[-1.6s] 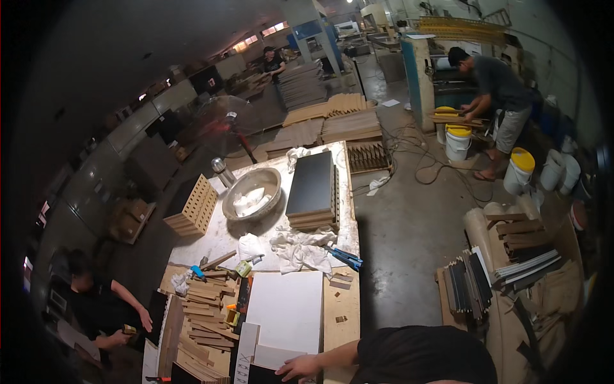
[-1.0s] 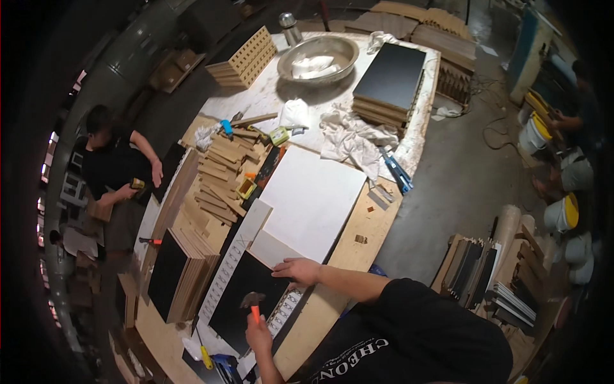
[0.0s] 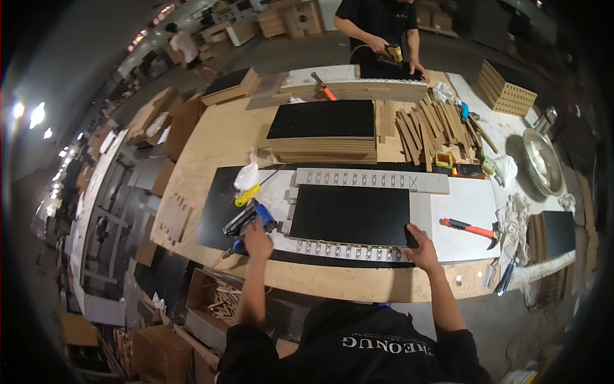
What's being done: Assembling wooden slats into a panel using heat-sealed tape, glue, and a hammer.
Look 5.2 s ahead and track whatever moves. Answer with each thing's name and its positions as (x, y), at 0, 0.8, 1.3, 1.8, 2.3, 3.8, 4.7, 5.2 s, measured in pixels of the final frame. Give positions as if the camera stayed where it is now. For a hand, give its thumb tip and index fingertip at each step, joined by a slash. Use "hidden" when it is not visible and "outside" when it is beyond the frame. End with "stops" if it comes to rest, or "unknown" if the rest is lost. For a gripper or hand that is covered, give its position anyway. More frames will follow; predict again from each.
blue pneumatic nail gun: (249, 225) (269, 184) (280, 182) (281, 182) (280, 182) (301, 183) (318, 181) (321, 182)
left hand: (266, 235)/(258, 218) (266, 204)/(265, 197) (273, 199)/(275, 192) (275, 199)/(271, 193) (275, 198)/(269, 192) (291, 198)/(284, 185) (306, 197)/(301, 181) (309, 198)/(304, 185)
right hand: (404, 251)/(409, 226) (333, 251)/(340, 229) (333, 253)/(338, 230) unknown

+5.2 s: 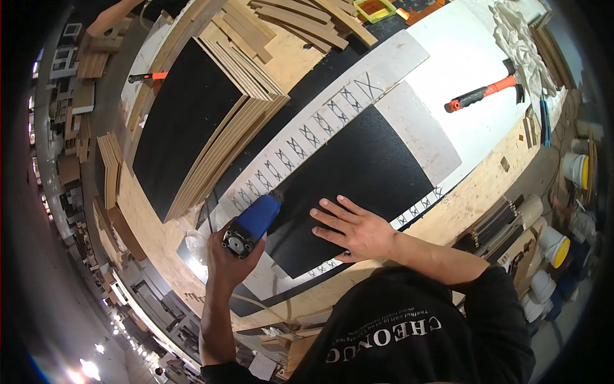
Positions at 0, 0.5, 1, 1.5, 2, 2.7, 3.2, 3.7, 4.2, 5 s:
blue pneumatic nail gun: (252, 223) (261, 213) (270, 203) (279, 190) (287, 184) (292, 175) (307, 161) (318, 148) (328, 135) (253, 311)
left hand: (262, 240)/(242, 223) (269, 228)/(253, 215) (278, 218)/(261, 204) (291, 206)/(279, 199) (301, 198)/(288, 197) (305, 190)/(289, 190) (320, 175)/(302, 171) (333, 164)/(314, 160) (342, 152)/(322, 150) (269, 319)/(260, 310)

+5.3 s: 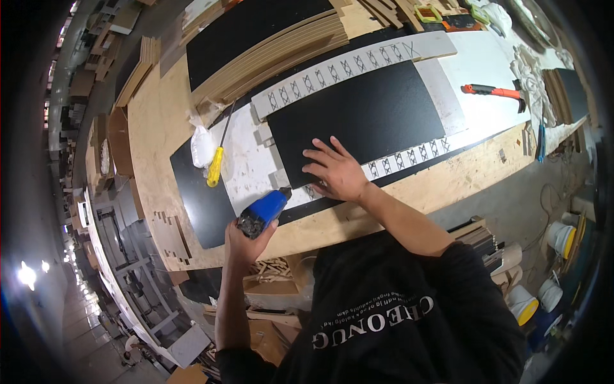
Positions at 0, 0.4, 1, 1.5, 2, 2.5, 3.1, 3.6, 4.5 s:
blue pneumatic nail gun: (263, 212) (261, 204) (261, 196) (270, 191) (276, 187) (284, 183) (300, 174) (311, 170) (337, 158)
left hand: (274, 223)/(262, 217) (269, 214)/(262, 209) (271, 207)/(268, 204) (278, 205)/(273, 196) (286, 202)/(278, 197) (295, 197)/(286, 195) (310, 191)/(299, 186) (323, 186)/(311, 180) (346, 175)/(333, 173)
right hand: (316, 185)/(308, 170) (301, 188)/(298, 168) (412, 113)/(424, 97) (421, 112)/(429, 101) (424, 112)/(427, 101) (423, 113)/(425, 102) (424, 115)/(426, 105) stops

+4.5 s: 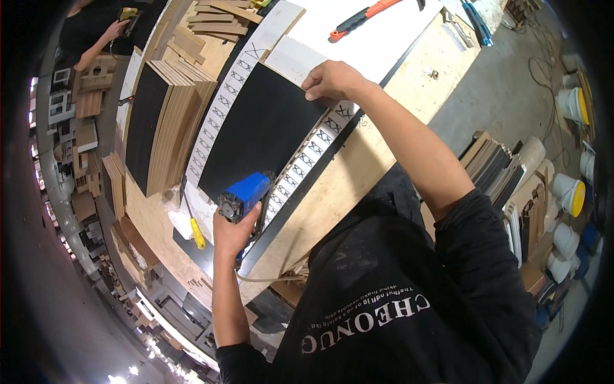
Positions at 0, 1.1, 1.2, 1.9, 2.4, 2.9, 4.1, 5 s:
blue pneumatic nail gun: (245, 196) (257, 171) (255, 169) (265, 153) (271, 135) (284, 118) (228, 265) (228, 265)
black panel with wooden slats: (255, 134) (255, 134) (255, 134) (255, 134) (255, 134) (255, 134) (255, 134) (271, 147)
left hand: (258, 205)/(251, 208) (270, 183)/(261, 185) (270, 181)/(262, 184) (281, 164)/(271, 167) (287, 149)/(275, 150) (293, 136)/(282, 142) (261, 226)/(253, 221) (247, 236)/(251, 236)

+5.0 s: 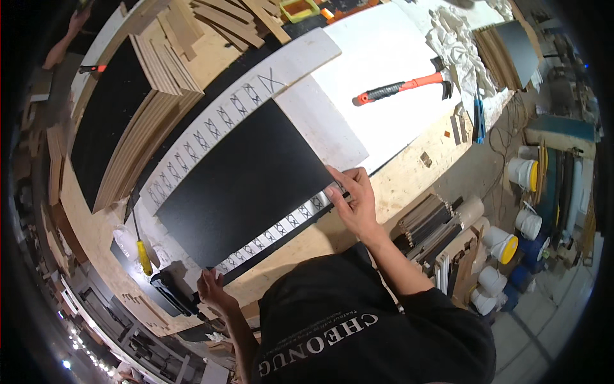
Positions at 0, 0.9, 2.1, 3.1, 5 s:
orange-handled claw hammer: (405, 86) (405, 86) (405, 86) (285, 29) outside
black panel with wooden slats: (244, 184) (219, 184) (256, 164) (501, 73) (461, 57)
left hand: (204, 272)/(206, 270) (176, 236)/(157, 223) (182, 212)/(180, 210) (304, 45)/(296, 39) (166, 13)/outside
right hand: (328, 190)/(329, 171) (299, 139)/(296, 96) (334, 117)/(338, 104) (550, 67)/(557, 50) (510, 27)/(508, 11)

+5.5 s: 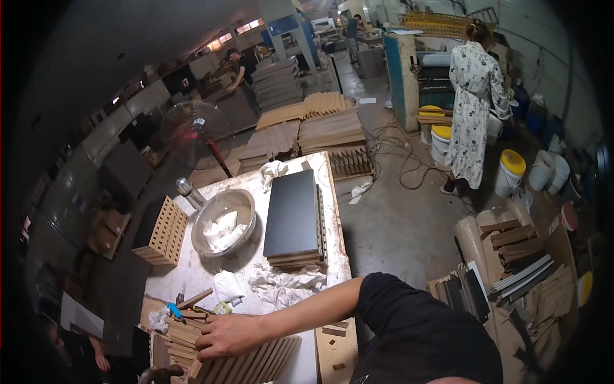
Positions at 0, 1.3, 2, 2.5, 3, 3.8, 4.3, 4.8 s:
orange-handled claw hammer: (160, 378) (171, 383) (183, 380) outside (211, 383) hidden hidden hidden
black panel with wooden slats: (249, 361) (246, 362) (241, 358) (242, 360) (248, 362) (296, 353) (291, 330) (286, 372)
left hand: outside outside outside outside outside/(199, 376) outside/(268, 368) outside/(275, 372) outside/(270, 382)
right hand: (219, 355)/(203, 354) (222, 353)/(208, 350) (222, 339)/(215, 333) (229, 335)/(220, 325) (242, 335)/(230, 326) (248, 313)/(240, 314) (255, 283)/(254, 289) (233, 343)/(231, 350)

